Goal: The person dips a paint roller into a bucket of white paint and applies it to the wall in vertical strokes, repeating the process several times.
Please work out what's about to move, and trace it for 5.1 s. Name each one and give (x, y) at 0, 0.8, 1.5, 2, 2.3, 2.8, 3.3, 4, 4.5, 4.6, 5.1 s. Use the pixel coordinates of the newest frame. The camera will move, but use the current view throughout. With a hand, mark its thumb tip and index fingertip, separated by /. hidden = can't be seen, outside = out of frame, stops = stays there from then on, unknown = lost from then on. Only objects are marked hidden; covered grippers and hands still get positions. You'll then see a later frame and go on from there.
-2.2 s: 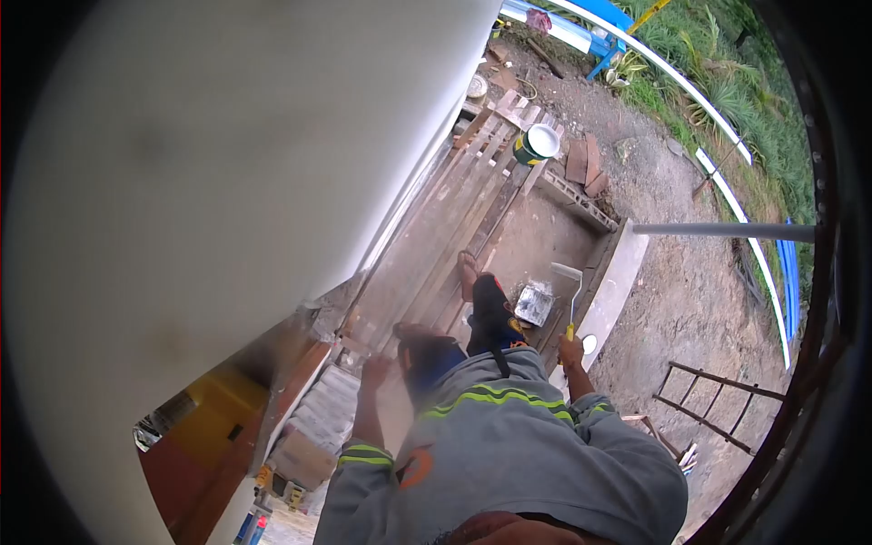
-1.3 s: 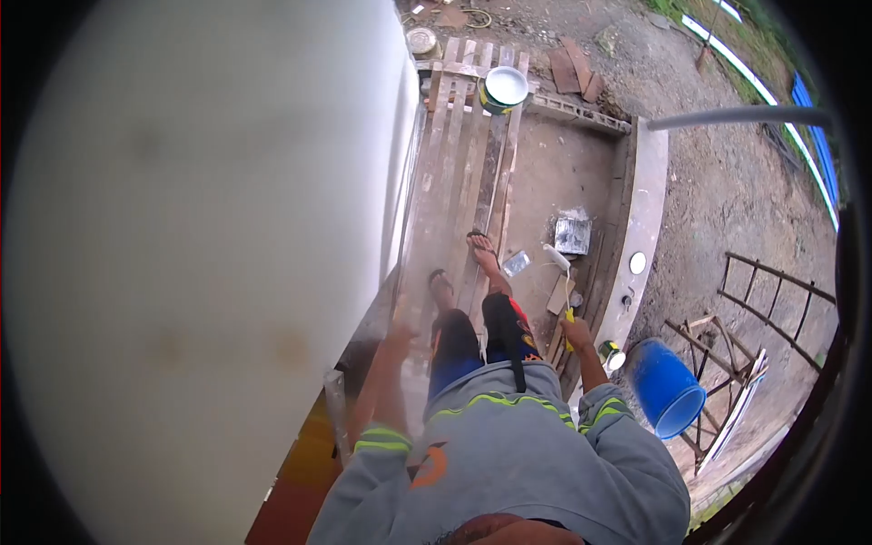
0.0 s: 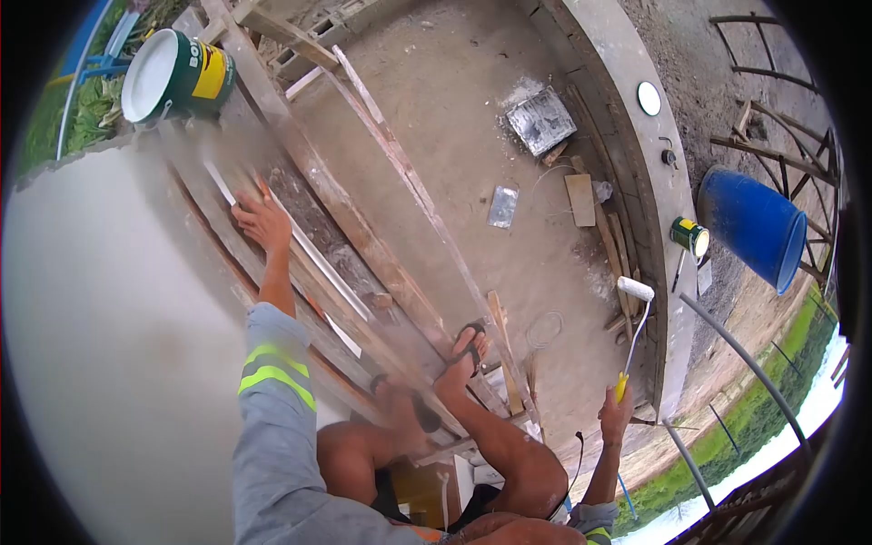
small paint roller with yellow handle: (635, 338) hidden outside outside (349, 33) (382, 4) (390, 15) (402, 31) (423, 116) (396, 111) outside
left hand: (268, 197)/(238, 193) (258, 206)/(235, 196) (298, 189)/(280, 199) unknown

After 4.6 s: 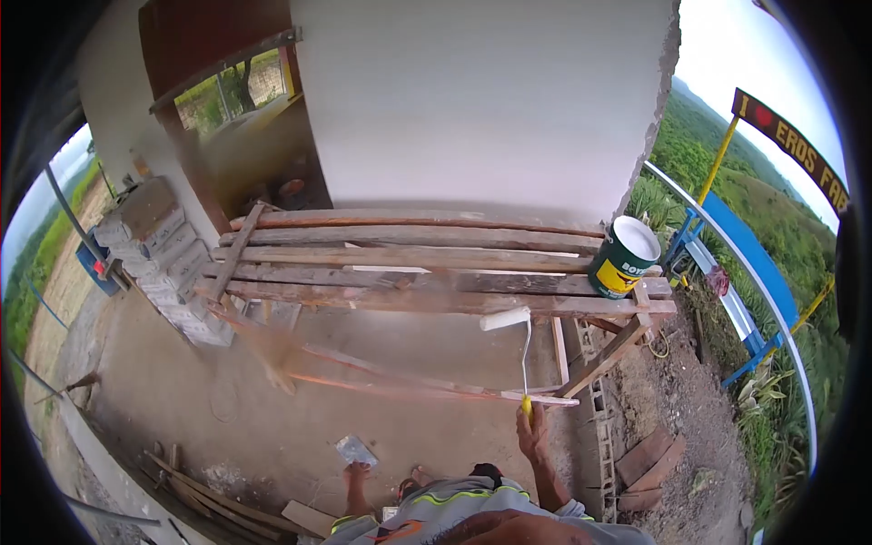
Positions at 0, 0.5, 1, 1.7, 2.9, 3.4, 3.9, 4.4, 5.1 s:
small paint roller with yellow handle: (525, 362) (672, 255) (673, 238) (672, 244) (677, 240) (667, 269) (632, 242) (441, 72) (422, 81)
left hand: (355, 458)/(362, 458) (380, 438)/(383, 439) (423, 429)/(424, 431) (435, 406)/(435, 408) (433, 390)/(435, 394) (428, 407)/(427, 407) (316, 307)/(321, 314) (314, 238)/(312, 236) (317, 232)/(310, 238)
right hand: (523, 412)/(527, 411) (685, 294)/(690, 284) (695, 261)/(694, 255) (696, 265)/(694, 257) (701, 280)/(704, 266) (668, 308)/(676, 301) (619, 276)/(618, 270) (441, 103)/(448, 94) (420, 109)/(426, 99)

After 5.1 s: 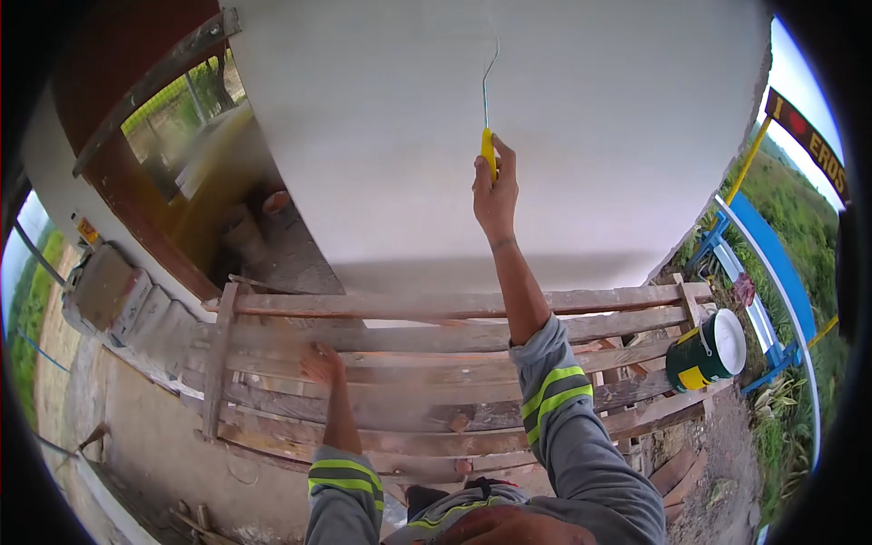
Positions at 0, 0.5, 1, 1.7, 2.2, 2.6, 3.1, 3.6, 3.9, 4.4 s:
small paint roller with yellow handle: (485, 101) (484, 104) outside (483, 170) (498, 162) (448, 105) (426, 13) (430, 226) (432, 146) (426, 142)
right hand: (483, 158)/(493, 138) (480, 162)/(490, 142) outside (480, 226)/(491, 208) (495, 223)/(505, 204) (451, 186)/(461, 159) (427, 75)/(440, 56) (427, 277)/(435, 259) (426, 216)/(435, 196) (422, 205)/(434, 183)

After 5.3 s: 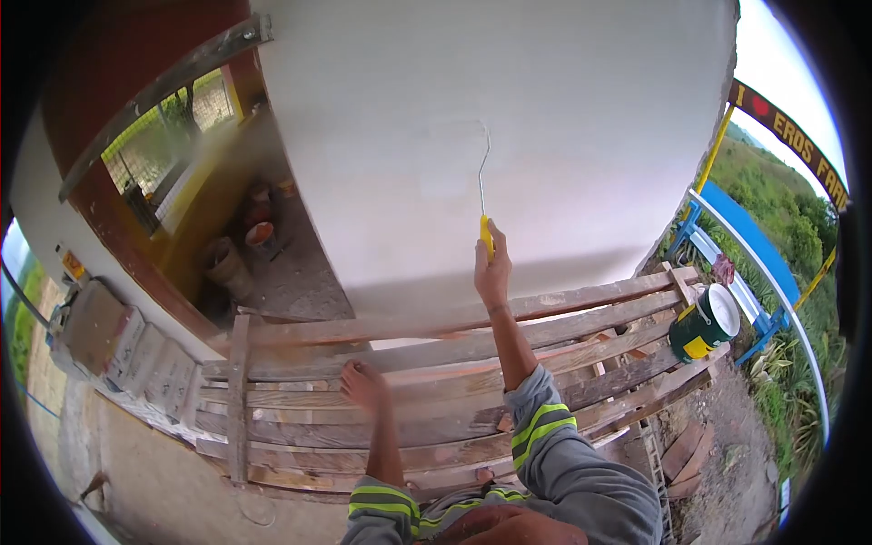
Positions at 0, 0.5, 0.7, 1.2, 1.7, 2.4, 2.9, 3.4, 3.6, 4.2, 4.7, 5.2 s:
small paint roller with yellow handle: (481, 185) (518, 208) (541, 128) outside (523, 221) (521, 234) (496, 222) (498, 225) (499, 210) (557, 182) (554, 195) (547, 232)
right hand: (483, 241)/(490, 221) (517, 261)/(522, 245) (543, 180)/(549, 160) (567, 5)/outside (526, 268)/(531, 252) (525, 276)/(530, 260) (499, 273)/(504, 257) (498, 267)/(506, 249) (501, 264)/(508, 246) (555, 233)/(559, 217) (556, 244)/(559, 229) (549, 269)/(554, 255)

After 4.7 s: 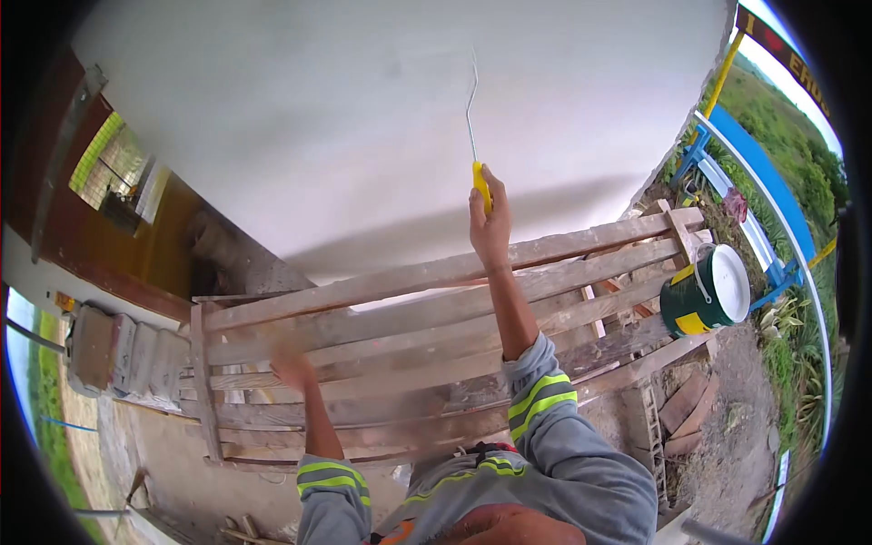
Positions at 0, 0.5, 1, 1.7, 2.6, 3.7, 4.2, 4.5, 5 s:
small paint roller with yellow handle: (470, 129) (474, 176) (473, 151) outside outside hidden (326, 98) outside (285, 115)
right hand: (477, 196)/(482, 174) (480, 225)/(486, 205) (481, 211)/(488, 192) outside outside outside (338, 163)/(348, 131) (215, 3)/outside (301, 179)/(308, 146)

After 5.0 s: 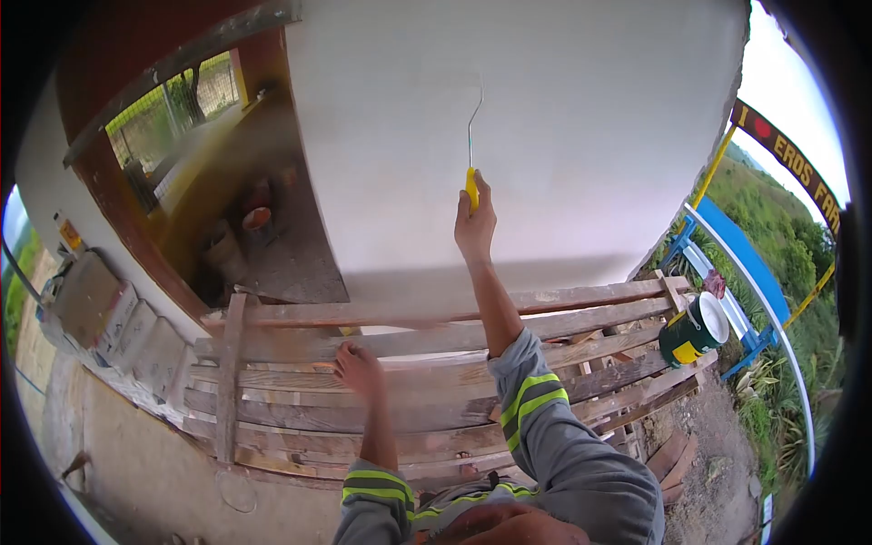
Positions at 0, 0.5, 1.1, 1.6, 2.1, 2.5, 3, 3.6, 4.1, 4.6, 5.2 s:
small paint roller with yellow handle: (470, 142) (455, 234) (456, 232) (468, 68) (492, 47) (484, 230) (745, 283) (744, 328) (744, 330) (744, 340) (752, 331)
left hand: (357, 350)/(348, 345) (357, 349)/(347, 344) (356, 348)/(347, 344) (356, 349)/(348, 344) (356, 349)/(347, 343) (351, 346)/(344, 339) (386, 407)/(393, 405) (448, 406)/(436, 407) stops
right hand: (466, 191)/(479, 170) (453, 282)/(462, 266) (453, 279)/(463, 263) (461, 111)/(475, 92) (490, 91)/(500, 77) (486, 273)/(497, 257) (744, 338)/(743, 328) (760, 346)/(760, 339) (760, 349)/(759, 342) (761, 362)/(761, 355) (764, 364)/(765, 355)

